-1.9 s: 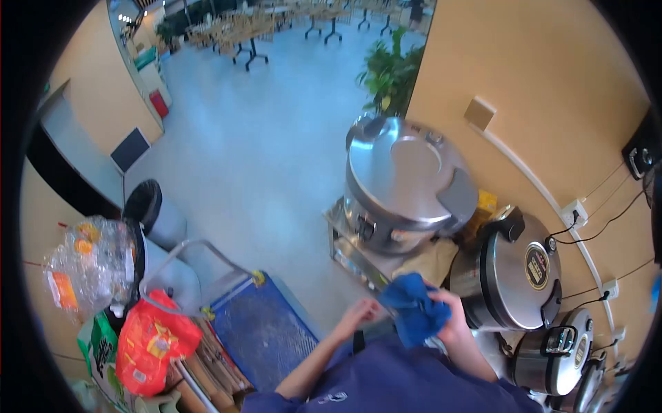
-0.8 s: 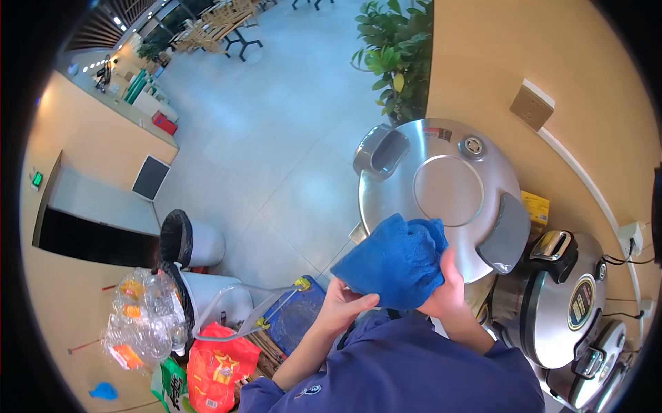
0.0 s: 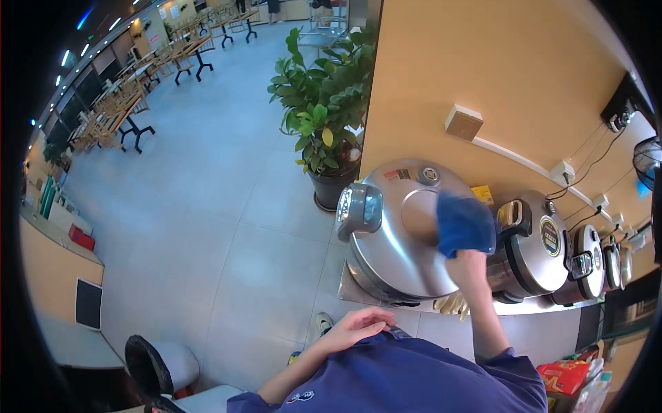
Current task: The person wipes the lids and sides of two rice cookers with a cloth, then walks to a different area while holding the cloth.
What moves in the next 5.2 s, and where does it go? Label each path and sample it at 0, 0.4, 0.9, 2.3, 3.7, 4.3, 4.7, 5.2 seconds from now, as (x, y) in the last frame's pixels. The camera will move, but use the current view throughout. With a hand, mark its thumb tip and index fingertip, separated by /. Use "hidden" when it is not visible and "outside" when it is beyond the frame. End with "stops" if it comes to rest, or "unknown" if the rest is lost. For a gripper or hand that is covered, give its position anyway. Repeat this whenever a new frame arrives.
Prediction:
blue cleaning cloth: (464, 224) (406, 245) (416, 244) (401, 244) (440, 281) (396, 243) (388, 207) (383, 198)
left hand: (382, 325)/(393, 313) (327, 315)/(333, 305) (385, 178)/(373, 171) (384, 177)/(369, 179) (382, 174)/(368, 177) (381, 170)/(367, 177) stops
right hand: (454, 253)/(451, 232) (439, 267)/(439, 253) (388, 246)/(425, 222) (380, 263)/(393, 233) (425, 306)/(440, 276) (390, 240)/(401, 213) (386, 193)/(380, 179) (380, 188)/(376, 172)

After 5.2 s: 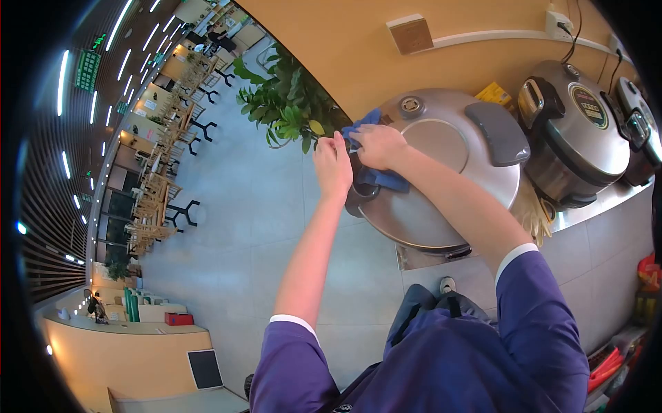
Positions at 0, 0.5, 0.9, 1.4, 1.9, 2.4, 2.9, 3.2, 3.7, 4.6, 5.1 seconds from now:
blue cleaning cloth: (373, 157) (379, 140) (382, 153) (417, 213) (416, 187) (423, 199) (470, 204) (449, 150) (438, 140) (498, 200) (501, 190)
right hand: (362, 150)/(354, 136) (367, 124)/(383, 99) (380, 148)/(384, 121) (420, 251)/(417, 216) (395, 184)/(416, 144) (411, 219)/(418, 177) (458, 208)/(472, 172) (426, 139)/(445, 110) (426, 129)/(444, 105) (489, 194)/(517, 170) (491, 186)/(516, 163)

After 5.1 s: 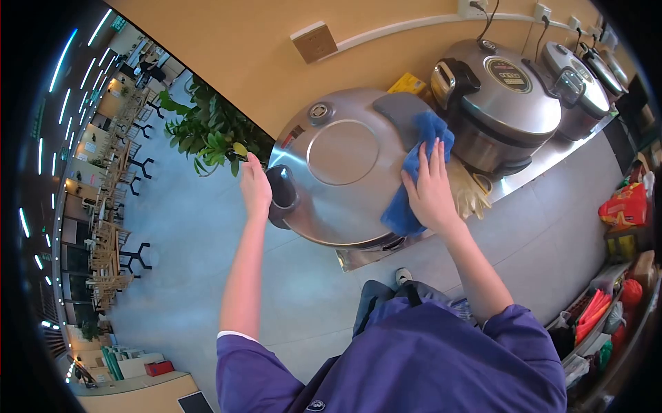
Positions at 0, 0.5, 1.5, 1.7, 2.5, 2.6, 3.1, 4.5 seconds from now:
blue cleaning cloth: (417, 173) (415, 159) (341, 111) (342, 117) (360, 144) (356, 159) (301, 174) (265, 212)
left hand: (249, 155)/(259, 168) (250, 155)/(259, 167) (247, 153)/(257, 168) (247, 155)/(258, 169) (244, 157)/(254, 171) (243, 157)/(254, 172) (240, 159)/(252, 172) (240, 141)/(249, 152)
right hand: (406, 172)/(429, 144) (396, 134)/(412, 110) (313, 88)/(313, 88) (314, 92)/(317, 94) (345, 147)/(354, 122) (344, 163)/(348, 137) (280, 173)/(283, 150) (269, 238)/(277, 231)

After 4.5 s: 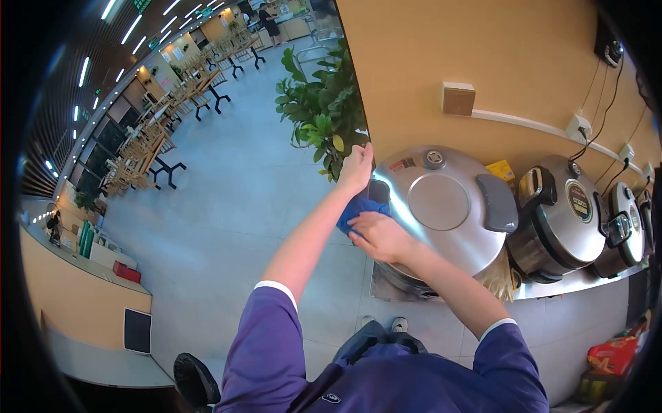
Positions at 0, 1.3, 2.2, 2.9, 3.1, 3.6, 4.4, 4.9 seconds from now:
blue cleaning cloth: (361, 215) (381, 235) (481, 253) (495, 212) (492, 202) (472, 183) (515, 224) (492, 252)
left hand: (365, 143)/(362, 155) (384, 161)/(374, 167) (384, 161)/(376, 168) (384, 160)/(375, 167) (382, 158)/(373, 166) (379, 157)/(365, 165) (380, 170)/(367, 165) (380, 176)/(369, 170)
right hand: (354, 237)/(359, 235) (362, 263)/(364, 232) (487, 229)/(505, 216) (498, 172)/(506, 173) (488, 160)/(494, 169) (464, 145)/(472, 148) (518, 241)/(518, 227) (476, 271)/(489, 254)

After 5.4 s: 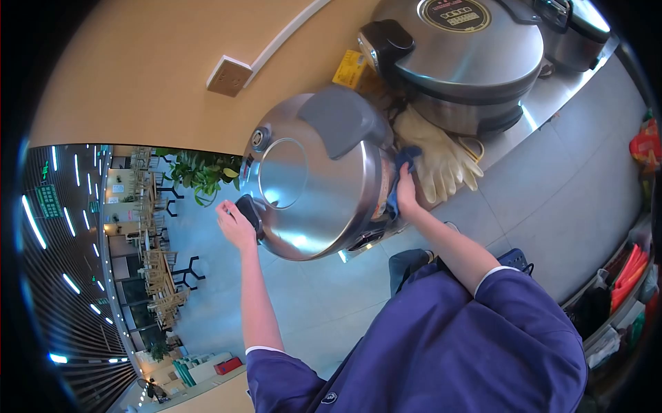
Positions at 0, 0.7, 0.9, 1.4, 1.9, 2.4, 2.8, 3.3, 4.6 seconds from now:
blue cleaning cloth: (399, 178) (386, 201) (408, 185) (435, 199) (448, 219) (398, 195) (358, 221) (352, 196) (397, 214)
right hand: (404, 163)/(401, 166) (374, 229)/(364, 208) (380, 216)/(390, 189) (463, 171)/(429, 175) (465, 211)/(443, 205) (402, 242)/(392, 203) (377, 254)/(363, 233) (348, 236)/(338, 214) (406, 198)/(398, 193)

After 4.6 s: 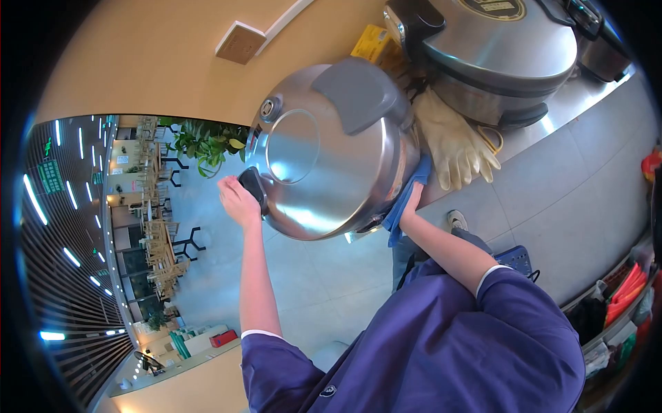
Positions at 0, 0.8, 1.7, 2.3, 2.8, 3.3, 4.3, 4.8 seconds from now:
blue cleaning cloth: (408, 197) (380, 211) (393, 226) (372, 222) (380, 219) (314, 239) (313, 222) (290, 239)
left hand: (230, 178)/(234, 179) (229, 178)/(230, 180) (227, 180)/(228, 179) (232, 184)/(229, 181) (232, 184)/(231, 182) (225, 185)/(232, 178) (239, 192)/(240, 182) (215, 226)/(218, 207)
right hand: (418, 182)/(410, 176) (375, 214)/(392, 200) (379, 239)/(377, 232) (371, 236)/(363, 228) (377, 233)/(360, 226) (324, 247)/(309, 240) (327, 231)/(317, 223) (299, 251)/(290, 238)

